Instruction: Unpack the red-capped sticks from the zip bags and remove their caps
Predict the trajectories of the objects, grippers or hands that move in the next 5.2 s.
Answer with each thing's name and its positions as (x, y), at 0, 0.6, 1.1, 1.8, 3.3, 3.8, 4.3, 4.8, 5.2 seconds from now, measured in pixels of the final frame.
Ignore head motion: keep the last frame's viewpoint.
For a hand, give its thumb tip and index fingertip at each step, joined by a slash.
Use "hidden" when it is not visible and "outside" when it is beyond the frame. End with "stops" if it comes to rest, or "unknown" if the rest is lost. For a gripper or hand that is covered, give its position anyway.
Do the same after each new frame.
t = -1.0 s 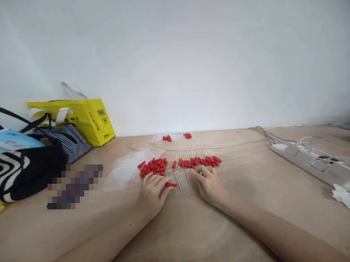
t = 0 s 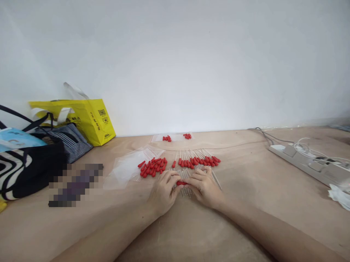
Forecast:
red cap: (182, 183) (215, 170) stops
red cap: hidden hidden hidden (208, 158) (177, 181) (179, 184) (156, 169) (141, 165) (143, 167)
clear stick: hidden hidden hidden (204, 153) (184, 180) (185, 183) (191, 169) (190, 171) (190, 174)
left hand: (181, 185)/(182, 182) (183, 193)/(178, 179) (181, 191)/(178, 178) (181, 192)/(179, 177) (181, 183)/(182, 178) (179, 184)/(181, 186) (153, 171)/(158, 167) (145, 164)/(145, 162) (148, 163)/(148, 163)
right hand: (187, 184)/(181, 183) (215, 174)/(214, 174) (214, 160)/(215, 162) (205, 159)/(208, 159) (187, 182)/(184, 180) (191, 182)/(184, 184) (199, 173)/(192, 167) (198, 178)/(188, 176) (194, 176)/(189, 176)

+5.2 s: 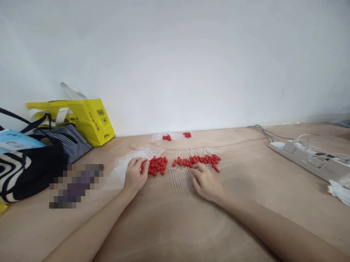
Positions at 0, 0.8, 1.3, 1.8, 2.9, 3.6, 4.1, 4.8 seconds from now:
red cap: hidden (195, 158) (194, 171) (176, 170) (180, 181) (168, 174) (162, 167) (182, 177)
clear stick: hidden (190, 153) (186, 154) (188, 168) (186, 181) (189, 169) (199, 171) hidden
left hand: (148, 162)/(149, 162) (186, 190)/(181, 173) (187, 179)/(187, 171) (176, 171)/(177, 172) (173, 182)/(181, 182) (167, 174)/(170, 175) (162, 172)/(170, 163) (182, 179)/(182, 171)
right hand: (195, 175)/(189, 174) (195, 157)/(198, 161) (195, 166)/(196, 173) (197, 169)/(199, 171) (191, 179)/(186, 182) (194, 170)/(191, 168) (208, 176)/(198, 172) (189, 178)/(183, 176)

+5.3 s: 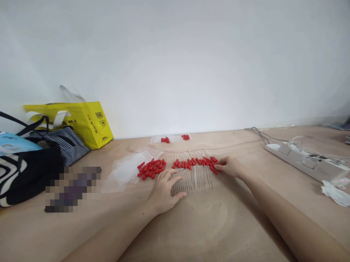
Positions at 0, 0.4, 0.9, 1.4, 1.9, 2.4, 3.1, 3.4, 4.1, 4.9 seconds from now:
red cap: hidden hidden (215, 155) (181, 175) (178, 178) (181, 181) (167, 174) (165, 159) hidden hidden
clear stick: hidden hidden hidden (186, 175) (186, 176) (186, 181) (190, 172) (188, 169) (187, 175) hidden
left hand: (184, 194)/(183, 180) (184, 194)/(182, 182) (184, 194)/(183, 181) (181, 175)/(184, 177) (179, 179)/(180, 179) (176, 182)/(184, 180) (165, 176)/(171, 176) (167, 159)/(165, 156) (177, 158)/(173, 159) (177, 161)/(175, 158)
right hand: (217, 166)/(218, 170) (216, 159)/(218, 165) (215, 152)/(216, 160) (181, 180)/(183, 183) (187, 177)/(184, 172) (190, 179)/(185, 181) (194, 174)/(191, 175) (196, 172)/(188, 169) (187, 177)/(186, 179) (187, 195)/(187, 171)

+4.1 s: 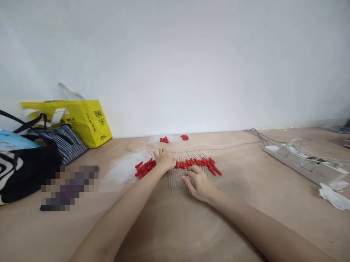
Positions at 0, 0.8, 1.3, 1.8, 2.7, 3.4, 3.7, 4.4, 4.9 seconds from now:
red cap: hidden hidden hidden (173, 181) (173, 189) (165, 181) (163, 176) (175, 183) (217, 164)
clear stick: hidden hidden hidden (179, 179) (179, 188) (193, 165) (196, 172) hidden hidden
left hand: (175, 158)/(172, 160) (175, 161)/(173, 158) (172, 149)/(169, 149) (175, 181)/(176, 182) (168, 188)/(173, 193) (164, 182)/(168, 177) (158, 179)/(167, 170) (175, 186)/(175, 183) (175, 186)/(176, 184)
right hand: (184, 178)/(184, 180) (184, 195)/(185, 172) (188, 190)/(187, 170) (181, 185)/(176, 177) (183, 186)/(180, 188) (201, 174)/(192, 168) (202, 177)/(194, 171) (182, 185)/(177, 180) (214, 165)/(213, 168)

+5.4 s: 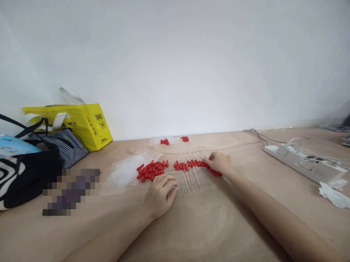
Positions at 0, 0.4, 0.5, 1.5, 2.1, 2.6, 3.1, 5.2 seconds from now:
red cap: hidden hidden hidden (175, 181) (179, 187) (176, 185) (167, 176) hidden
clear stick: hidden hidden hidden (187, 177) (184, 186) (183, 185) (186, 172) hidden
left hand: (176, 187)/(178, 188) (176, 188)/(177, 189) (176, 188)/(177, 189) (176, 182)/(176, 183) (178, 186)/(179, 188) (169, 185)/(175, 187) (164, 178)/(169, 172) (172, 185)/(174, 184)
right hand: (205, 159)/(211, 162) (203, 158)/(207, 159) (202, 155)/(205, 159) (193, 178)/(192, 172) (188, 185)/(185, 187) (188, 184)/(187, 184) (194, 180)/(185, 175) (210, 154)/(209, 157)

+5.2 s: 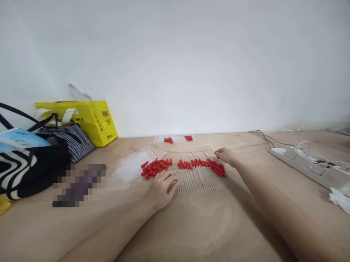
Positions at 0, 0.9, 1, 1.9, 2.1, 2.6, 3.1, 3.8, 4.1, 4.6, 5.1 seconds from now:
red cap: hidden (181, 181) (183, 184) (183, 188) (183, 188) (173, 177) (170, 173) (177, 176) (182, 182) (214, 155) hidden
clear stick: (214, 150) (189, 181) (189, 184) (188, 188) (188, 188) (200, 167) (193, 170) hidden hidden hidden hidden
left hand: (176, 183)/(178, 182) (181, 183)/(182, 183) (182, 184)/(183, 184) (174, 188)/(181, 190) (175, 188)/(182, 190) (170, 178)/(172, 177) (167, 176)/(171, 171) (176, 180)/(177, 177) (182, 186)/(183, 182) (175, 180)/(176, 178) (164, 173)/(164, 172)
right hand: (214, 154)/(213, 157) (191, 186)/(189, 181) (189, 187)/(186, 183) (190, 188)/(190, 191) (190, 189)/(190, 192) (204, 170)/(197, 170) (202, 179)/(192, 176) (189, 179)/(188, 175) (185, 180)/(183, 180) (212, 157)/(211, 154) (188, 154)/(186, 154)

